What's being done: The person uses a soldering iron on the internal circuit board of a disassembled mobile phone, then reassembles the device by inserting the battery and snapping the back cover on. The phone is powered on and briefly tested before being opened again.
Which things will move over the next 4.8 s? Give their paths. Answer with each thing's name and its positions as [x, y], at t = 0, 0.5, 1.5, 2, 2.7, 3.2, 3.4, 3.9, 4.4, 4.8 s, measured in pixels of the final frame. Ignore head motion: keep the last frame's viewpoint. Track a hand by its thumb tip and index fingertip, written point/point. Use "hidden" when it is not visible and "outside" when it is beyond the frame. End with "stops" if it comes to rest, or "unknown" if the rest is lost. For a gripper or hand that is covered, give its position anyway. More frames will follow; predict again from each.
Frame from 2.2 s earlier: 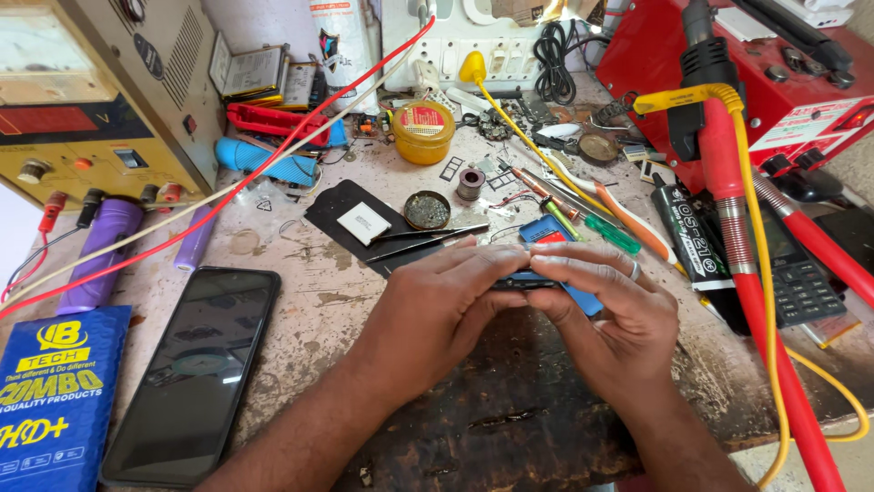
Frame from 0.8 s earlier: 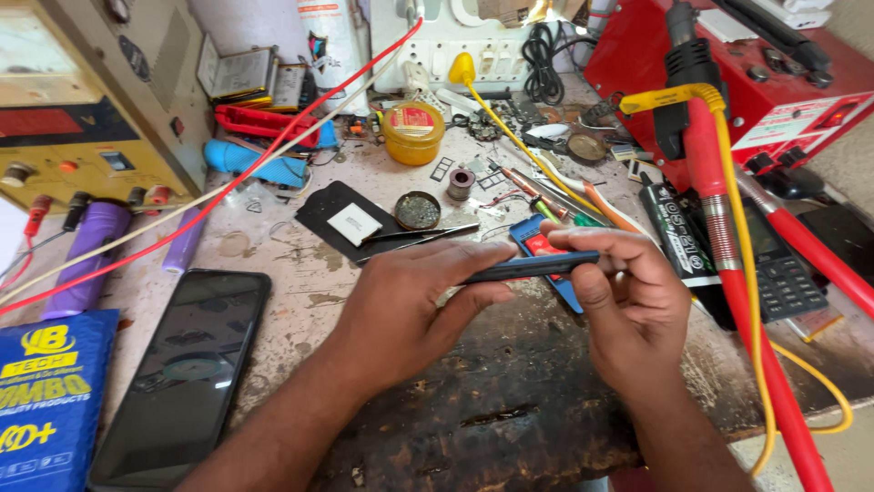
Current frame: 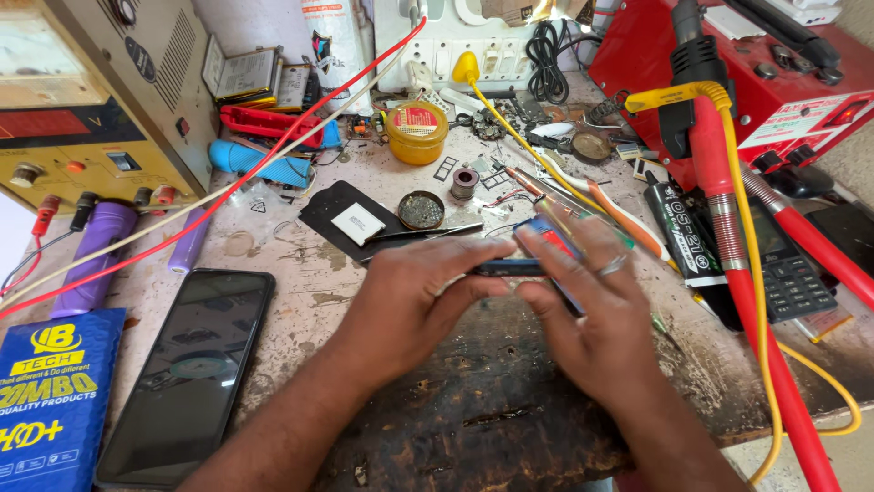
blue keypad mobile phone: [516, 267] [523, 262] [529, 278] [541, 279] [538, 290] [534, 280] [533, 264] [526, 268] [527, 272] [529, 256]
left hand: [497, 292]/[506, 245] [515, 285]/[518, 232] [515, 296]/[522, 250] [515, 301]/[525, 255] [513, 297]/[527, 266] [512, 293]/[523, 258] [501, 290]/[502, 244] [509, 294]/[512, 249] [508, 299]/[514, 250] [463, 236]/[477, 197]
right hand: [524, 283]/[530, 236] [534, 283]/[532, 240] [546, 301]/[551, 259] [548, 308]/[567, 246] [534, 315]/[548, 282] [536, 307]/[556, 265] [580, 289]/[597, 254] [558, 281]/[571, 252] [534, 288]/[557, 249] [518, 298]/[539, 266]

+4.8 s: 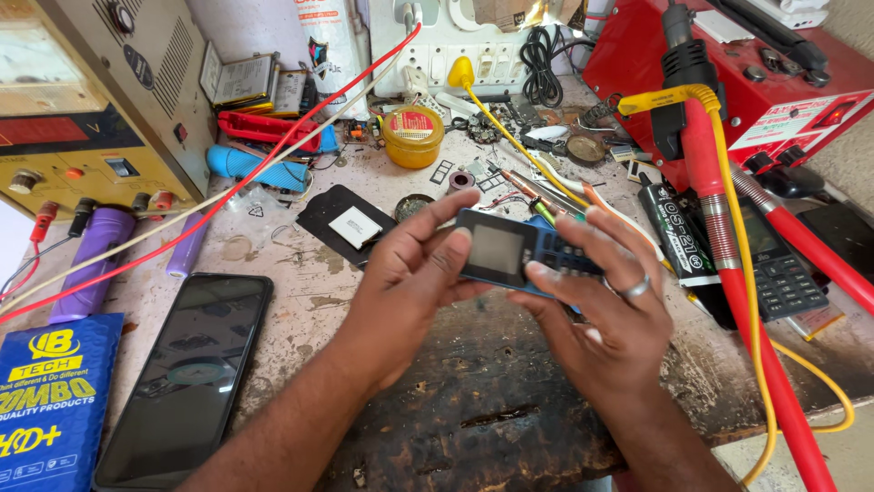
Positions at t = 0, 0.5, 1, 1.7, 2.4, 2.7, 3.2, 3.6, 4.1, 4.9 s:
blue keypad mobile phone: [526, 257] [496, 274] [503, 263] [506, 257] [502, 256] [508, 255] stops
left hand: [460, 237]/[475, 199] [451, 223]/[458, 208] [452, 228]/[472, 207] [490, 291]/[500, 228] [481, 279]/[498, 230] [489, 277]/[500, 223] [489, 295]/[498, 222] [492, 298]/[507, 227] [496, 300]/[507, 226] [489, 310]/[511, 227]
right hand: [515, 298]/[535, 266] [537, 284]/[501, 266] [531, 279]/[502, 254] [529, 279]/[506, 250] [498, 314]/[502, 246] [492, 317]/[504, 238] [495, 317]/[511, 229] [501, 313]/[510, 229] [517, 294]/[508, 250] [519, 304]/[505, 242]

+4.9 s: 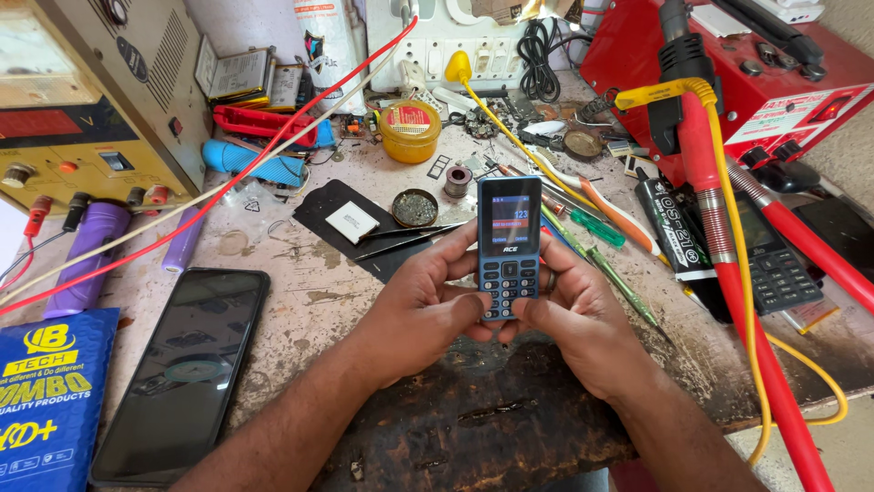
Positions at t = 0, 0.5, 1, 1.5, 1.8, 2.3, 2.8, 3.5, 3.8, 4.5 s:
left hand: [486, 305]/[508, 222] [490, 307]/[502, 213] [476, 314]/[506, 217] [474, 310]/[489, 202] [474, 307]/[482, 178] [486, 315]/[489, 183] [493, 316]/[488, 183] [486, 318]/[484, 181] [505, 297]/[474, 178] [484, 284]/[496, 230]
right hand: [516, 298]/[501, 237] [516, 298]/[506, 239] [513, 303]/[493, 246] [516, 304]/[495, 237] [521, 298]/[494, 232] [507, 312]/[497, 242] [510, 309]/[508, 226] [534, 285]/[518, 226] [542, 276]/[517, 237] [536, 283]/[514, 239]

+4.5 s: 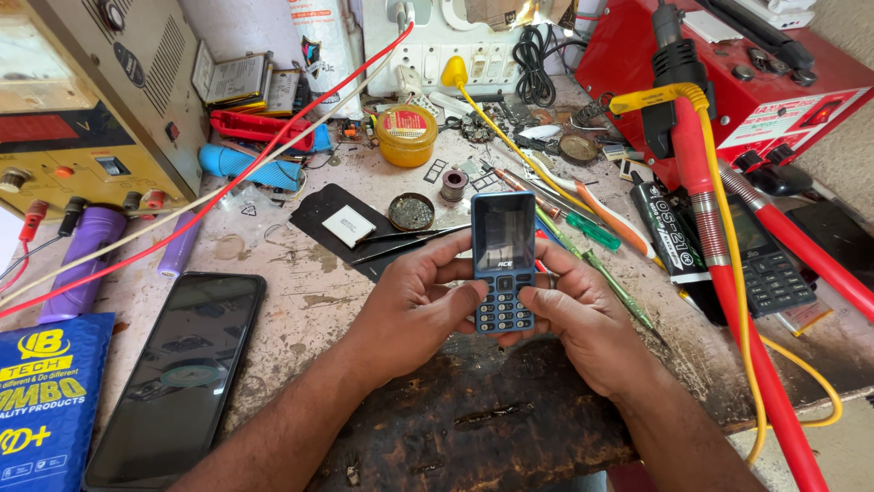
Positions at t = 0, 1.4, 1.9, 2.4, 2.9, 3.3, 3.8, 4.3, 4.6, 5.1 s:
left hand: [482, 288]/[494, 234] [486, 292]/[495, 235] [490, 296]/[499, 234] [490, 296]/[497, 238] [489, 294]/[497, 235] [492, 303]/[498, 227] [483, 297]/[487, 228] stops
right hand: [534, 286]/[512, 243] [513, 291]/[500, 241] [517, 296]/[504, 251] [520, 286]/[501, 247] [511, 287]/[496, 258] [521, 281]/[504, 249] [529, 286]/[505, 249] stops

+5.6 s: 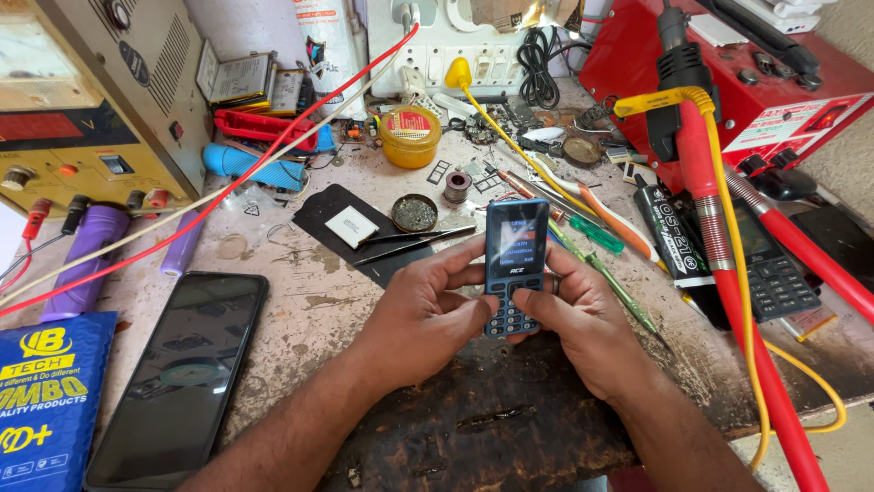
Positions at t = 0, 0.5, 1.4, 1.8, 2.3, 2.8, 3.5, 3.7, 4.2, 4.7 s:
left hand: [491, 306]/[499, 232] [487, 301]/[494, 230] [493, 306]/[509, 235] [489, 296]/[506, 236] [487, 297]/[508, 236] [486, 296]/[506, 237] [485, 295]/[485, 226] [484, 294]/[481, 228] [486, 295]/[482, 231] [476, 269]/[476, 223]
right hand: [519, 289]/[506, 252] [531, 286]/[508, 248] [527, 296]/[515, 259] [521, 292]/[511, 258] [521, 292]/[511, 259] [520, 292]/[511, 260] [530, 285]/[504, 250] [531, 285]/[504, 251] [527, 284]/[500, 254] [531, 276]/[499, 248]

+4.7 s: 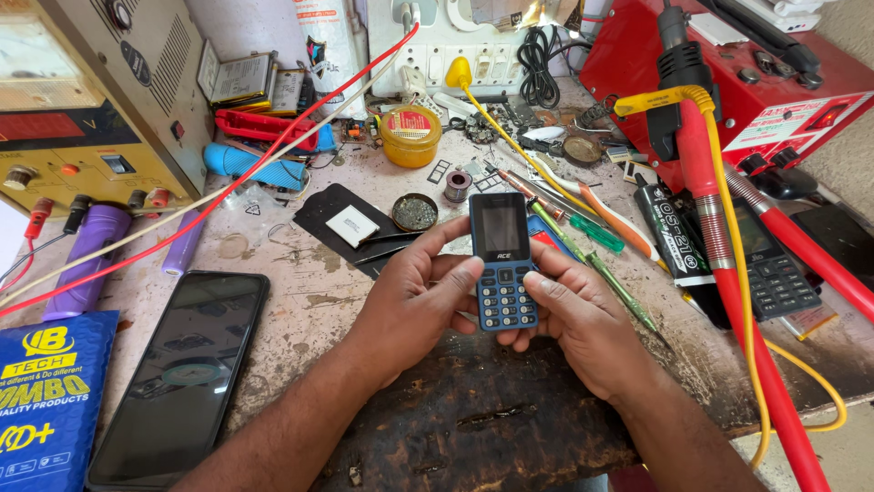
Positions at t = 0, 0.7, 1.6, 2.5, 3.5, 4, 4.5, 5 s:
blue keypad mobile phone: [503, 261] [498, 265] [479, 249] [507, 255] [467, 238] [498, 242] [507, 249] [510, 256]
left hand: [476, 267]/[476, 221] [486, 278]/[481, 236] [457, 244]/[499, 233] [496, 280]/[515, 220] [474, 257]/[450, 198] [476, 263]/[473, 207] [481, 272]/[485, 221] [481, 274]/[488, 233]
right hand: [530, 274]/[499, 247] [525, 286]/[502, 249] [505, 256]/[498, 221] [508, 275]/[498, 232] [475, 312]/[478, 257] [517, 262]/[493, 241] [507, 271]/[497, 243] [507, 272]/[499, 241]

